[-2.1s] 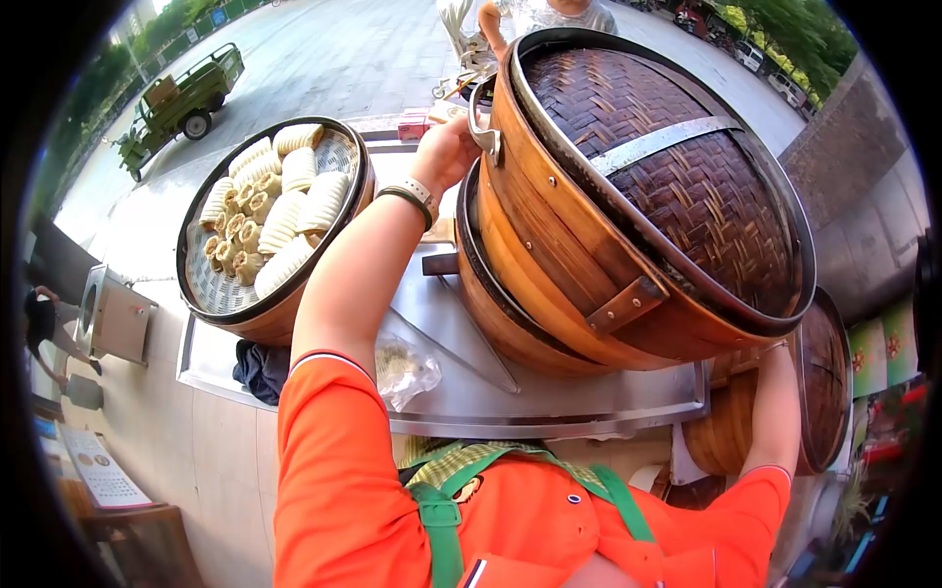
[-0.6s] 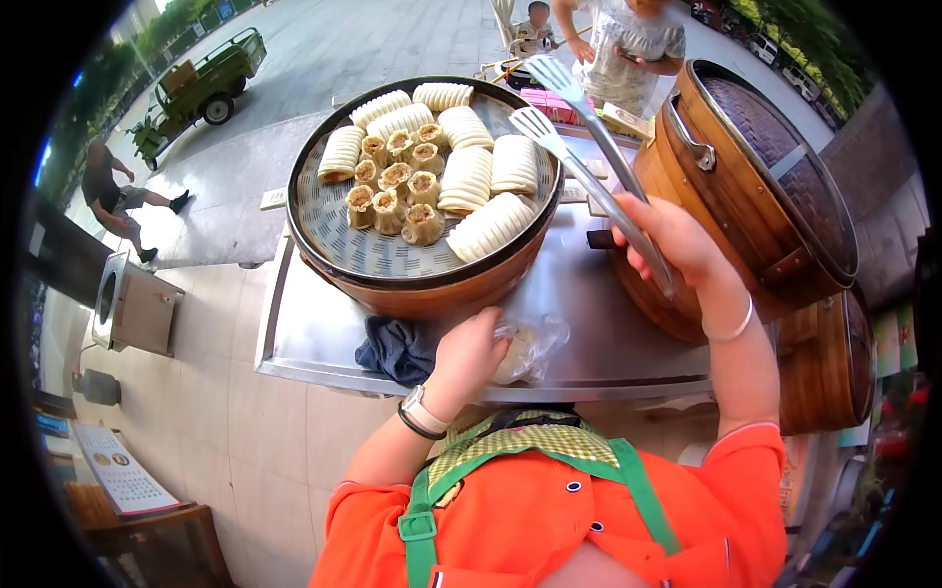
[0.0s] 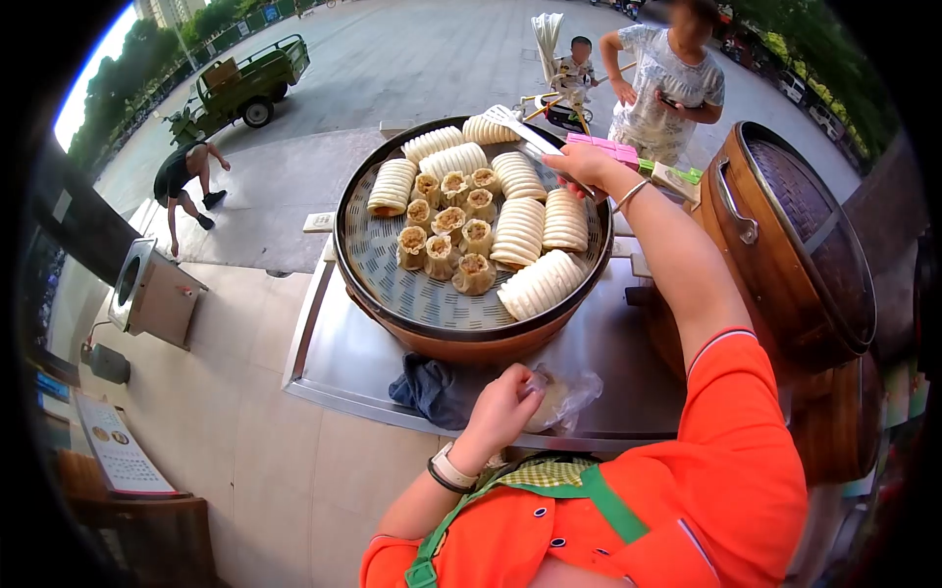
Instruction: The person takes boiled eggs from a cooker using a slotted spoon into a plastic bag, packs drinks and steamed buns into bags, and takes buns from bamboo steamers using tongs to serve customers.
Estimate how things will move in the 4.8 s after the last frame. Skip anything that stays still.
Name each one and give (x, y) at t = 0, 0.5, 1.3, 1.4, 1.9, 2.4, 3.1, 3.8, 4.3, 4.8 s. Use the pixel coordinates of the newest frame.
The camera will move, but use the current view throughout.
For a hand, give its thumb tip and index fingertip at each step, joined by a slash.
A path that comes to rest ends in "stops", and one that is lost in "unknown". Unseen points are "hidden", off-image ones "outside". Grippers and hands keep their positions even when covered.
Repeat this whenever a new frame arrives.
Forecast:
metal tongs: (542, 147) (652, 366) (575, 400) (582, 392) (634, 330) (755, 392) (794, 450) (877, 348) (907, 281) (729, 149)
clear plastic bag: (562, 400) (560, 399) (529, 419) (535, 412) (535, 399) (655, 196) (629, 195) hidden hidden hidden
ridged steamed roll: (492, 128) (608, 342) (527, 419) (533, 411) (564, 318) (596, 183) (621, 202) hidden hidden hidden
lidded bamboo steamer with metal handles: (780, 250) (780, 250) (780, 250) (780, 250) (780, 250) (780, 250) (780, 250) (779, 265) (783, 225) (483, 186)
left hand: (538, 391)/(529, 383) (531, 357)/(534, 364) (514, 396)/(511, 386) (519, 396)/(513, 379) (577, 416)/(582, 385) (669, 55)/(679, 51) (627, 149)/(630, 150) (684, 202)/(686, 189) (661, 127)/(671, 115) (314, 181)/(313, 170)
right hand: (544, 158)/(557, 172) (701, 407)/(706, 370) (622, 440)/(634, 412) (593, 449)/(611, 425) (598, 408)/(609, 379) (712, 456)/(725, 429) (747, 466)/(758, 449) (844, 318)/(841, 310) (872, 277)/(868, 267) (671, 146)/(659, 140)

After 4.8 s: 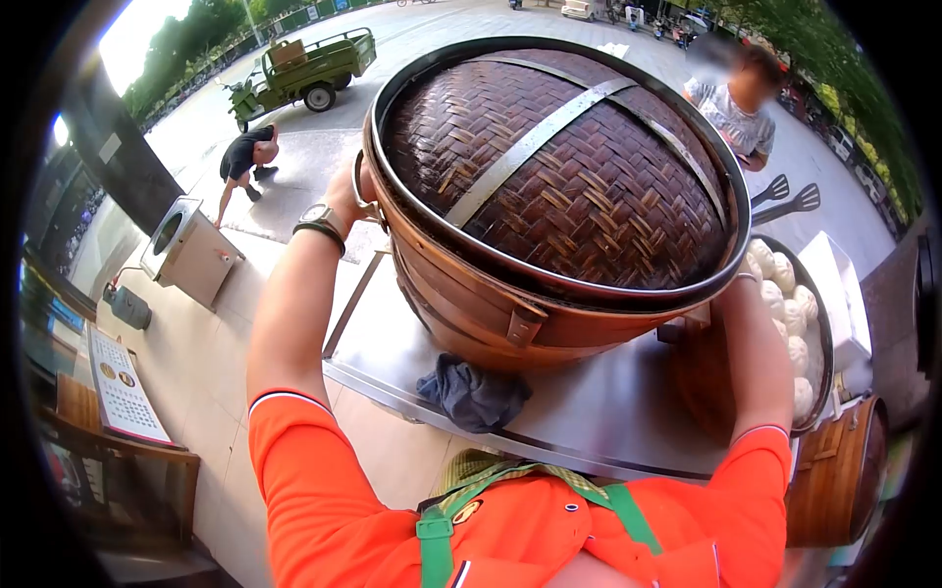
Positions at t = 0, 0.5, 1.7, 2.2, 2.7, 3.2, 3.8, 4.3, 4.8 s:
metal tongs: (773, 203) (755, 198) hidden hidden hidden (814, 106) (837, 182) hidden hidden
lidded bamboo steamer with metal handles: (548, 206) (541, 201) (670, 224) stops
bamboo steamer with woven lid: (861, 470) (861, 470) (861, 470) (855, 476) (885, 395) (663, 128) (779, 184) stops
left hand: (385, 173)/(385, 162) (386, 189)/(389, 174) (860, 452)/(861, 433) (866, 430)/(859, 417) (904, 378)/(900, 345) (415, 15)/(421, 28) (334, 75)/(338, 55) (824, 380)/(831, 364) (840, 402)/(843, 399)
right hand: (721, 193)/(711, 186) (701, 211)/(695, 209) unknown

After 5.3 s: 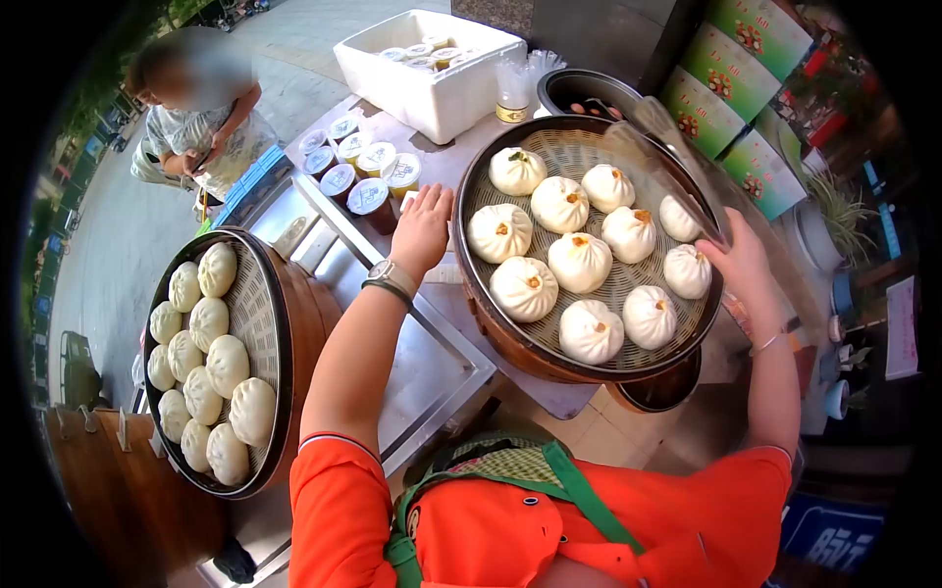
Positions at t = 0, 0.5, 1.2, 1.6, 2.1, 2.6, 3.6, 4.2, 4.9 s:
metal tongs: (670, 173) (596, 158) (224, 279) (246, 324) (227, 307) (555, 159) (279, 285) (697, 97) (769, 190)
open bamboo steamer tray of buns: (589, 253) (589, 253) (589, 253) (589, 253) (589, 253) (589, 253) (589, 253) (589, 253) (557, 226)
steamed bun with green filling spot: (517, 171) (535, 146) (222, 311) (238, 322) (234, 305) stops
steamed bun with orange dot: (559, 204) (559, 204) (559, 204) (559, 204) (559, 204) (559, 204) (237, 324) (222, 370) (222, 370)
steamed bun with orange dot: (629, 234) (629, 234) (629, 234) (629, 234) (629, 234) (629, 234) (629, 234) (629, 234) (628, 208)
left hand: (441, 217)/(445, 192) (437, 335)/(432, 291) (381, 473)/(372, 447) (373, 471)/(362, 445) (366, 479)/(353, 454) (406, 466)/(405, 442) (427, 458)/(424, 436) (416, 335)/(405, 291) (376, 199)/(376, 189)
right hand: (703, 238)/(726, 209) (622, 177)/(641, 192) (268, 285)/(297, 250) (288, 322)/(301, 277) (272, 293)/(270, 252) (618, 218)/(644, 165) (360, 286)/(387, 256) (708, 203)/(721, 181) (748, 222)/(744, 219)

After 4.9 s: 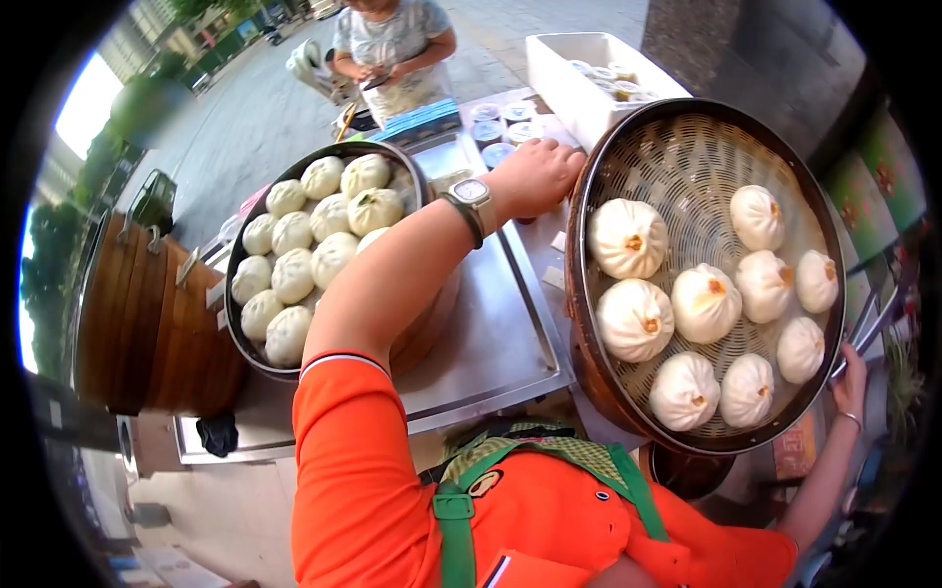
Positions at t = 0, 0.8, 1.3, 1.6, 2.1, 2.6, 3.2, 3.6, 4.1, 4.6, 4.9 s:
metal tongs: (865, 323) (728, 127) (821, 253) (791, 292) (797, 276) (783, 293) (772, 305) (791, 311) (609, 111) (693, 122) (813, 311)
open bamboo steamer tray of buns: (704, 276) (577, 247) (477, 234) stops
pleated white steamed bun: hidden hidden (766, 271) (766, 271) (775, 265) (766, 280) (750, 292) (769, 274) (519, 99) (485, 129) (485, 129)
steamed bun with orange dot: (764, 285) (609, 192) (489, 198) stops
left hand: (571, 181)/(572, 173) (380, 284)/(380, 273) (401, 401)/(379, 365) (659, 437)/(664, 417) (721, 432)/(741, 415) (697, 426)/(725, 406) (692, 425)/(721, 404) (680, 427)/(713, 408) (551, 492)/(572, 490) (548, 479)/(564, 475) (638, 437)/(666, 424)
right hand: (840, 345)/(838, 342) (726, 170)/(722, 176) (816, 296)/(824, 299) (800, 329)/(814, 322) (807, 301)/(810, 316) (800, 322)/(811, 306) (788, 334)/(799, 310) (803, 328)/(792, 345) (667, 156)/(686, 163) (743, 186)/(754, 161) (819, 349)/(832, 337)

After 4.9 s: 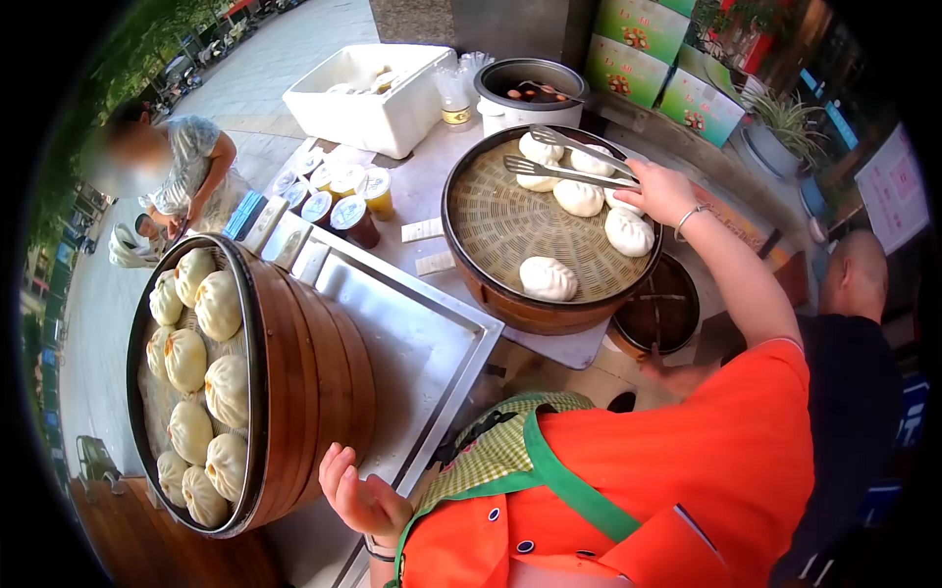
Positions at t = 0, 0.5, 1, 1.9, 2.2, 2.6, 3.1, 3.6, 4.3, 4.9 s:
metal tongs: (574, 162) (593, 185) (596, 174) (571, 155) (560, 201) (568, 169) (254, 188) (128, 365) (565, 162) (564, 140)
oval white steamed bun: (537, 175) (537, 175) (537, 175) (540, 160) (533, 203) (527, 167) (183, 209) (133, 379) hidden hidden
round steamed bun with dark spot: (542, 146) (542, 146) (542, 146) (542, 146) (542, 146) (542, 146) (542, 146) (542, 146) (542, 146) (508, 108)
left hand: (364, 480)/(350, 468) (423, 422)/(412, 399) (427, 414)/(421, 387) (449, 403)/(450, 372) (454, 405)/(454, 372) (467, 397)/(466, 368) (388, 489)/(375, 478) (345, 560)/(323, 557) (410, 454)/(408, 436) (454, 418)/(454, 399)
right hand: (613, 191)/(625, 164) (630, 209)/(644, 193) (629, 200)/(643, 181) (604, 171)/(612, 163) (605, 207)/(603, 180) (598, 187)/(605, 187) (318, 182)/(351, 208) (149, 355)/(146, 312) (593, 190)/(613, 172) (619, 154)/(607, 178)

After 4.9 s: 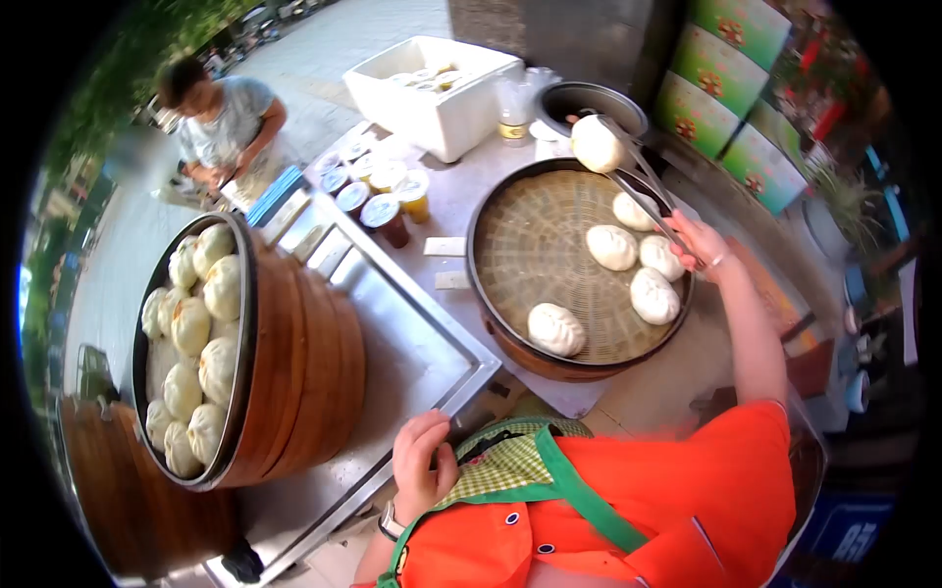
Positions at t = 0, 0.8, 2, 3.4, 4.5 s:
metal tongs: (645, 191) (153, 345) (649, 231) (169, 309) (196, 253)
round steamed bun with dark spot: (598, 143) (177, 327) (173, 318) stops
oval white steamed bun: (611, 247) hidden (593, 191) (153, 352) (153, 352)
left hand: (454, 437)/(460, 422) (330, 511)/(311, 503) (450, 432)/(459, 415) (317, 500)/(302, 491) (309, 495)/(295, 484)
right hand: (694, 221)/(676, 242) (176, 339)/(178, 296) (678, 251)/(666, 277) (186, 299)/(195, 255) (212, 238)/(242, 213)

